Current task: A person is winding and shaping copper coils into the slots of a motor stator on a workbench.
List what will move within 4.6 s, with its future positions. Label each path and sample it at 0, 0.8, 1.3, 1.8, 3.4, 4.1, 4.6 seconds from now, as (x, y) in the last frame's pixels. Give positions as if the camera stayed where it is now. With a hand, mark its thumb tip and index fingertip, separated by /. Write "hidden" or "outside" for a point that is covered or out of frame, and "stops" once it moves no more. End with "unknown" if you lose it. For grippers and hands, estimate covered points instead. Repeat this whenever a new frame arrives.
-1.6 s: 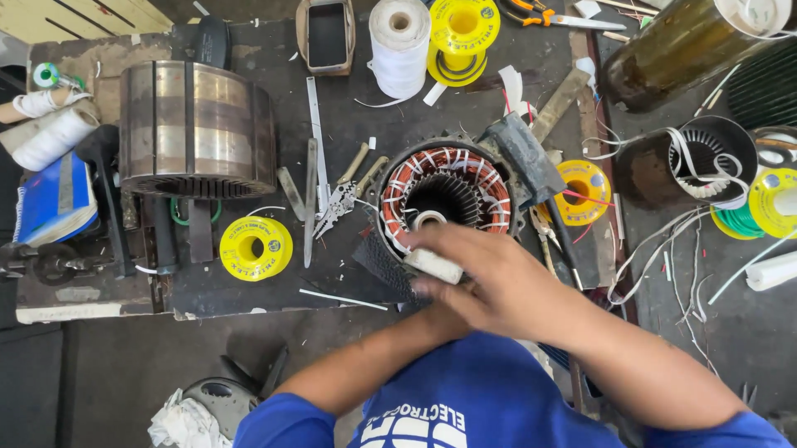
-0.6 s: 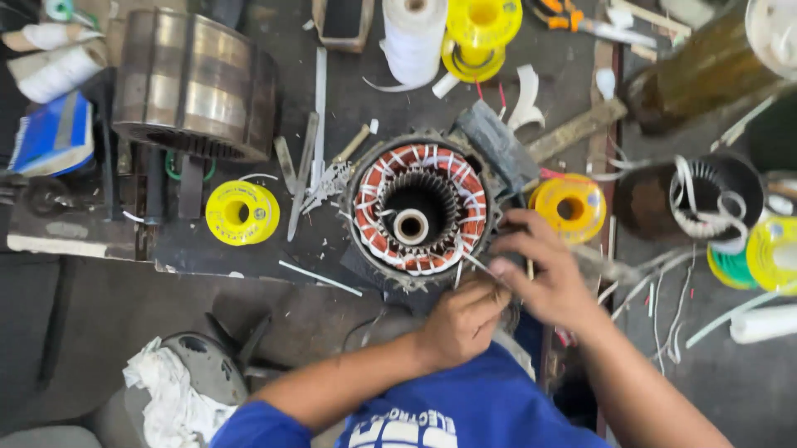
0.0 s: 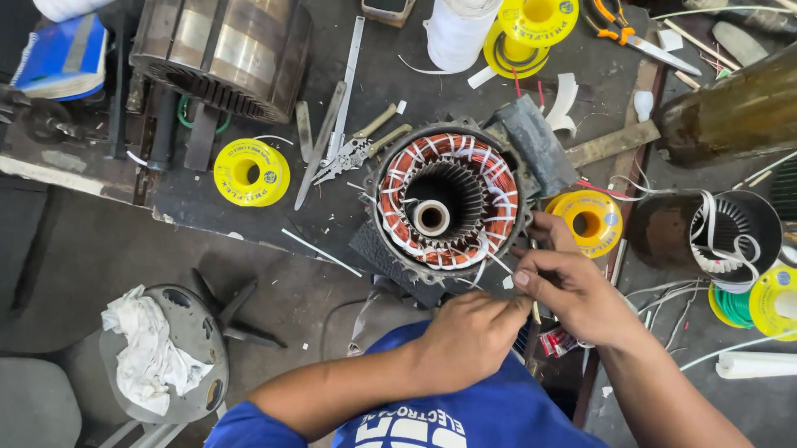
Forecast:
flat wooden stick: (601, 284) (601, 284) (601, 284) (601, 284) (601, 284) (591, 280) (604, 261)
white lacing cord: (501, 264) (483, 246) (461, 213) (438, 230) hidden (482, 259) (482, 259)
left hand: (518, 327)/(532, 302) (448, 247)/(469, 240) (432, 240)/(463, 243) (427, 251)/(455, 246) (433, 247)/(454, 235) (442, 248)/(461, 244) (433, 235)/(456, 239)
right hand: (518, 274)/(526, 293) (506, 281)/(507, 302) (514, 258)/(508, 241) (475, 242)/(481, 251) unknown

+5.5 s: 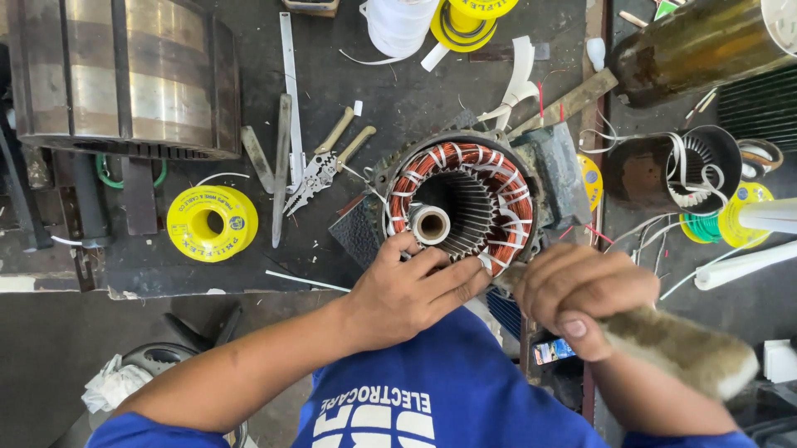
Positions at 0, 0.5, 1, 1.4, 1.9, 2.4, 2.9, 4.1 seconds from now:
flat wooden stick: (629, 326) (655, 390) (604, 236) (582, 243) (555, 251) stops
white lacing cord: (496, 253) (496, 253) (496, 253) (496, 253) (485, 273) (495, 286) (506, 279) (502, 282)
left hand: (465, 278)/(485, 273) (463, 277)/(486, 274) (462, 283)/(487, 275) (468, 296)/(490, 274) (466, 298)/(491, 275) (463, 292)/(481, 273) (465, 281)/(482, 276) (461, 290)/(484, 283)
right hand: (562, 323)/(568, 332) (555, 364)/(562, 352) (574, 252)/(606, 211) (551, 221)/(588, 196) (490, 291)/(491, 278) (499, 285)/(500, 282) (516, 294)/(511, 273) (531, 286)/(518, 249)

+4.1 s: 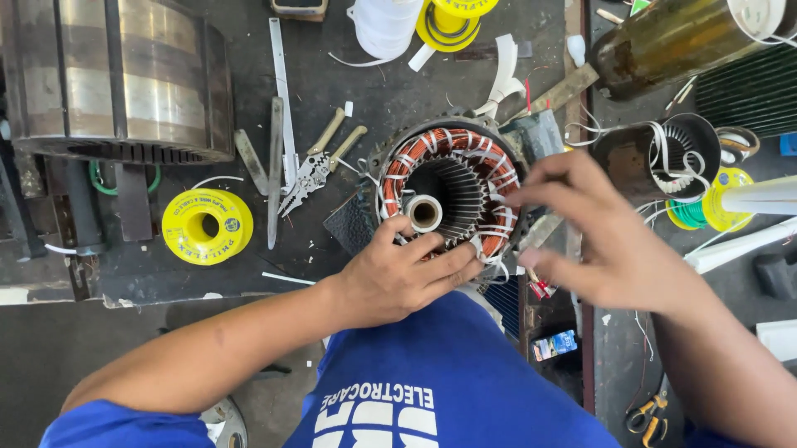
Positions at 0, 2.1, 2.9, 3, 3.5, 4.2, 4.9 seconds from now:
flat wooden stick: (540, 231) (540, 231) (659, 268) (677, 293) (653, 251) (506, 161) (562, 227)
white lacing cord: (496, 255) (597, 251) (543, 218) stops
left hand: (456, 264)/(478, 257) (456, 254)/(481, 250) (456, 254)/(481, 252) (455, 254)/(481, 251) (449, 249)/(480, 247) (449, 252)/(477, 247) (457, 266)/(482, 247)
right hand: (523, 253)/(510, 220) (641, 211)/(635, 207) (644, 284)/(633, 266) (728, 313)/(730, 293) (639, 271)/(637, 258) (463, 137)/(476, 125) (550, 237)/(555, 236)

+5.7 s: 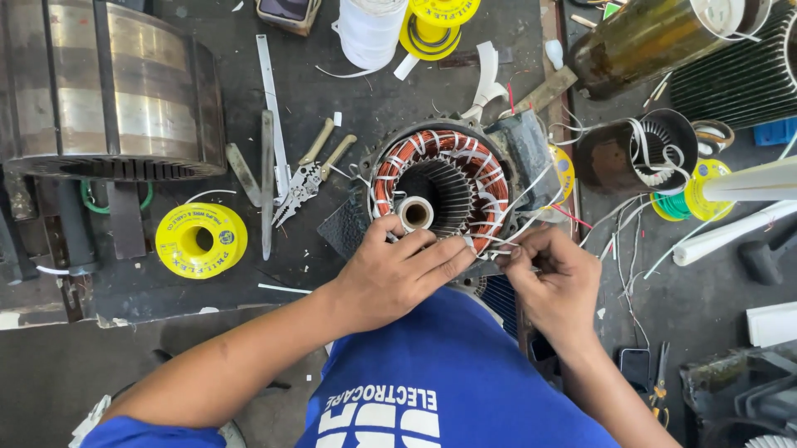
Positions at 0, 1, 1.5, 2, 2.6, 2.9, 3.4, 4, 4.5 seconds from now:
white lacing cord: (517, 231) (520, 211) (553, 299) (576, 283) (536, 256) (488, 247) (472, 253) (497, 268) (491, 242)
left hand: (447, 263)/(474, 246) (450, 266)/(474, 246) (445, 257)/(470, 250) (440, 251)/(465, 249) (446, 255)/(469, 249) (447, 255)/(467, 250) (442, 253)/(463, 251) (441, 263)/(471, 244) (440, 247)/(463, 249)
right hand: (517, 247)/(521, 261) (510, 224)/(518, 212) (697, 378)/(671, 390) (735, 354)/(765, 364) (546, 255)/(536, 257) (484, 230)/(487, 210) (484, 221)/(492, 218) (483, 230)/(478, 211) (499, 196)/(482, 191)

